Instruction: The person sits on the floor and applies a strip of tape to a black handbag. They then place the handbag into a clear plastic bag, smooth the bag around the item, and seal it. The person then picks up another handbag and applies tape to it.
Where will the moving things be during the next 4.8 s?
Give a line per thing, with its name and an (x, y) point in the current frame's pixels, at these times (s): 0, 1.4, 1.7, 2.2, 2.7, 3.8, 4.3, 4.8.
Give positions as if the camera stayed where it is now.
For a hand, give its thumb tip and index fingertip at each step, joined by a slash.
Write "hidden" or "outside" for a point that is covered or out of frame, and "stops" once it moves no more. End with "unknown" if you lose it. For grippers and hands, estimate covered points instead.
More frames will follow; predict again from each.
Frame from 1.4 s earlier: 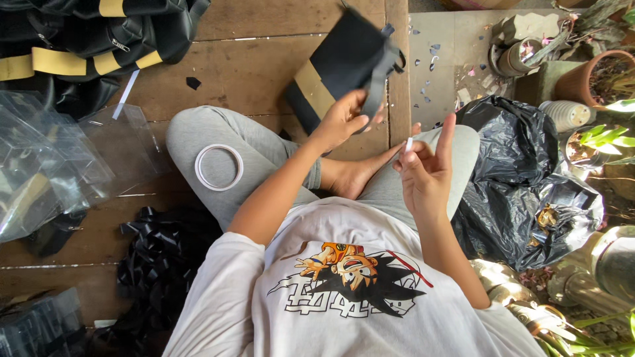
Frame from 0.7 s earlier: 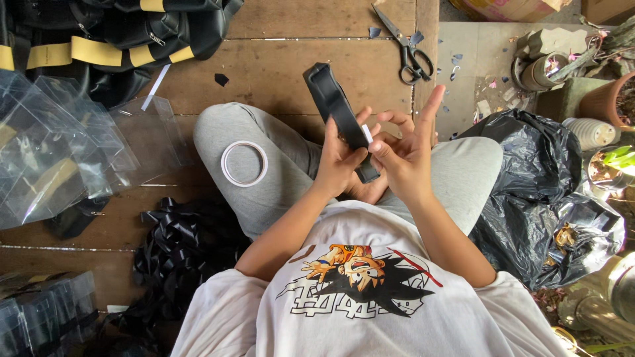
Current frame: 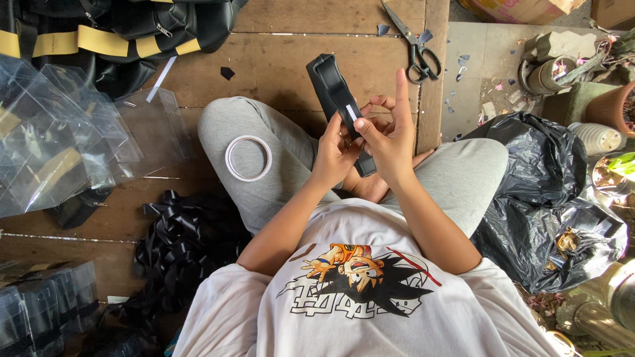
black handbag with tan paper band: (340, 111) (341, 111) (339, 109) (339, 109) (342, 110) (348, 104) (356, 99) (343, 102)
strip of white double-sided tape: (351, 113) (350, 108) (351, 111) (354, 114) (356, 118) (350, 112) (354, 97) (344, 112)
left hand: (367, 134)/(357, 97) (356, 101)/(358, 112) (355, 96)/(354, 107) (354, 97)/(358, 99) (349, 97)/(353, 98) (348, 74)/(353, 80) (363, 112)/(355, 109) (343, 83)/(342, 91)
right hand: (356, 117)/(405, 75) (356, 112)/(373, 88) (362, 118)/(377, 92) (363, 125)/(382, 86) (366, 127)/(382, 100) (353, 131)/(356, 137) (356, 129)/(358, 137) (351, 134)/(355, 142)

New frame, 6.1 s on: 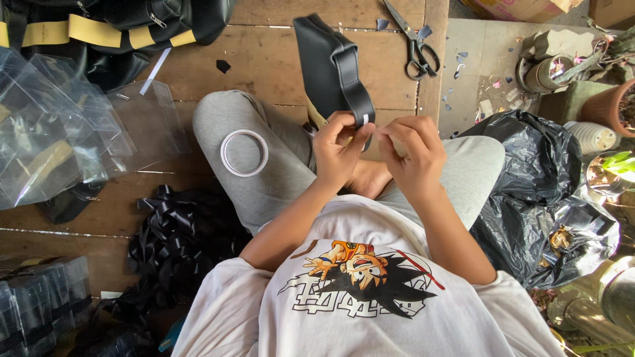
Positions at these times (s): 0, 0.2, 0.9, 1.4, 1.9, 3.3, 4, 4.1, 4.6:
black handbag with tan paper band: (332, 79) (334, 78) (319, 110) (323, 116) (308, 116) (342, 115) (366, 177) (356, 167) (452, 149)
strip of white double-sided tape: (365, 120) (379, 132) hidden hidden hidden (361, 121) (368, 177) (367, 168) (532, 152)
clear plastic packaging box: (58, 124) (58, 124) (58, 124) (58, 124) (58, 124) (58, 124) (58, 124) (58, 124) (8, 122)
left hand: (372, 125)/(364, 126) (376, 132)/(372, 138) (397, 189)/(393, 187) (400, 196)/(398, 193) (401, 197)/(392, 196) (341, 116)/(346, 101) (369, 157)/(386, 137) (314, 156)/(325, 125) (79, 102)/outside
right hand: (384, 128)/(381, 129) (388, 124)/(381, 133) (409, 173)/(408, 182) (406, 173)/(414, 184) (413, 183)/(415, 182) (468, 160)/(469, 164) (383, 128)/(385, 110) (394, 131)/(381, 127) (551, 110)/(522, 118)

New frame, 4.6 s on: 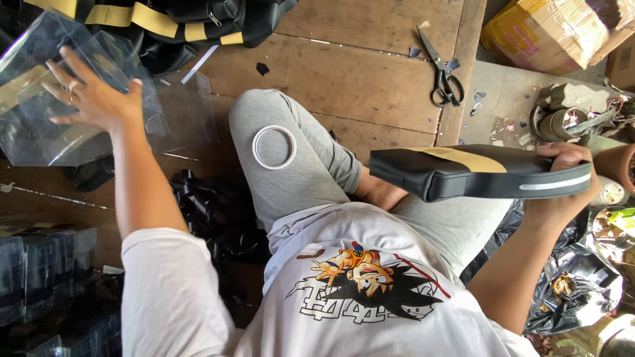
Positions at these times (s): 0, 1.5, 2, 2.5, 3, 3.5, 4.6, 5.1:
black handbag with tan paper band: (476, 173) (513, 239) (519, 215) (473, 207) (437, 162) (526, 220) (432, 137) (438, 152)
strip of white double-sided tape: (554, 183) hidden hidden hidden hidden hidden (478, 127) (481, 143)
clear plastic packaging box: (74, 87) (416, 89) (429, 126) (428, 129) (426, 117) (419, 79) (415, 72) (421, 80)
left hand: (136, 81)/(60, 51) (357, 56)/(355, 49) (359, 75)/(365, 76) (360, 92)/(336, 86) (388, 100)/(378, 76) (372, 36)/(356, 43) (361, 63)/(335, 61) (367, 93)/(360, 86)
right hand: (576, 147)/(546, 152) (595, 181)/(560, 156) (520, 161)/(522, 159) (510, 156)/(484, 142) (505, 164)/(492, 158) (567, 160)/(533, 158) (508, 120)/(492, 127) (511, 120)/(485, 134)

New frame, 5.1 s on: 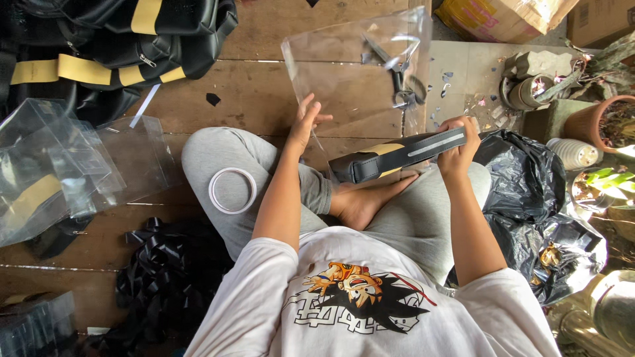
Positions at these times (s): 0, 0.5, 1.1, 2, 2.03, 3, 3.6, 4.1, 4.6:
black handbag with tan paper band: (395, 159) (387, 149) (359, 134) (354, 136) (354, 136) (354, 142) (355, 146) stops
strip of white double-sided tape: (436, 145) (407, 113) hidden hidden hidden hidden hidden hidden hidden
clear plastic packaging box: (362, 91) (365, 88) (357, 89) (359, 91) (359, 91) (359, 106) (360, 114) stops
left hand: (318, 103)/(312, 94) (330, 114)/(322, 113) (320, 77)/(274, 68) (324, 93)/(350, 78) (326, 93)/(350, 80) (335, 100)/(341, 100) (335, 104)/(337, 111) (337, 104)/(339, 107) (334, 106)/(338, 113)
right hand: (460, 119)/(439, 134) (428, 113)/(424, 114) (392, 87)/(397, 98) (394, 94)/(382, 81) (390, 94)/(382, 83) (378, 98)/(375, 97) (376, 107)/(375, 107) stops

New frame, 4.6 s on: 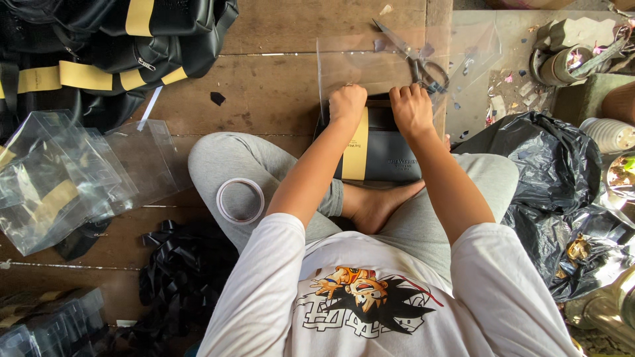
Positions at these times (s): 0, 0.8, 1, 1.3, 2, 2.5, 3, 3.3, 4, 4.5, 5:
black handbag with tan paper band: (371, 141) (371, 140) (371, 138) (373, 139) (370, 138) (369, 115) (370, 115) (367, 115) stops
clear plastic packaging box: (377, 107) (376, 107) (376, 110) (377, 113) (370, 115) (351, 106) (360, 109) (357, 112) stops
left hand: (350, 96)/(354, 103) (344, 95)/(347, 95) (356, 109)/(357, 111) (272, 33)/(274, 60) (325, 56)/(352, 82) (297, 68)/(320, 108) (281, 86)/(318, 70) (285, 96)/(315, 75) (284, 96)/(321, 78) stops
right hand: (396, 96)/(398, 97) (392, 94)/(397, 94) (378, 101)/(385, 103) (405, 133)/(411, 132) (434, 153)/(429, 139) (406, 56)/(397, 50) (459, 99)/(441, 78) (416, 91)/(411, 69) (368, 61)/(368, 60) (366, 51)/(377, 54) (375, 59)/(373, 58)

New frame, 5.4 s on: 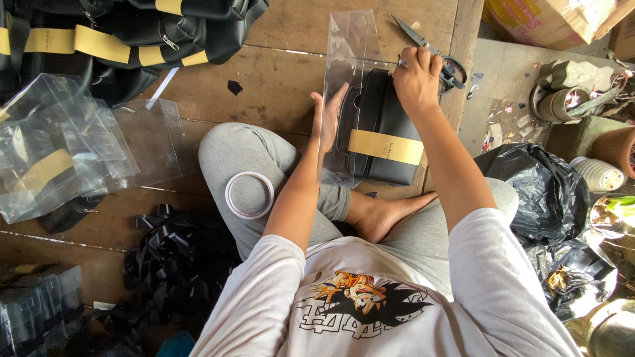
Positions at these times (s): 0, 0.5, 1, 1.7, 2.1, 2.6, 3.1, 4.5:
black handbag with tan paper band: (387, 127) (384, 129) (391, 129) (398, 130) (399, 131) (402, 127) (397, 123) (396, 118)
clear plastic packaging box: (376, 122) (373, 125) (379, 126) (388, 128) (388, 128) (392, 126) (387, 121) (386, 114)
left hand: (312, 96)/(348, 85) (312, 99)/(348, 87) (314, 95)/(344, 83) (325, 98)/(351, 83) (331, 97)/(356, 84) (325, 97)/(352, 85) (323, 97)/(348, 82) (316, 88)/(353, 78)
right hand: (403, 72)/(404, 72) (397, 74)/(400, 75) (380, 92)/(374, 82) (363, 105)/(333, 118) (359, 107)/(343, 122) (364, 96)/(344, 109) (356, 105)/(346, 123) (355, 94)/(342, 114)

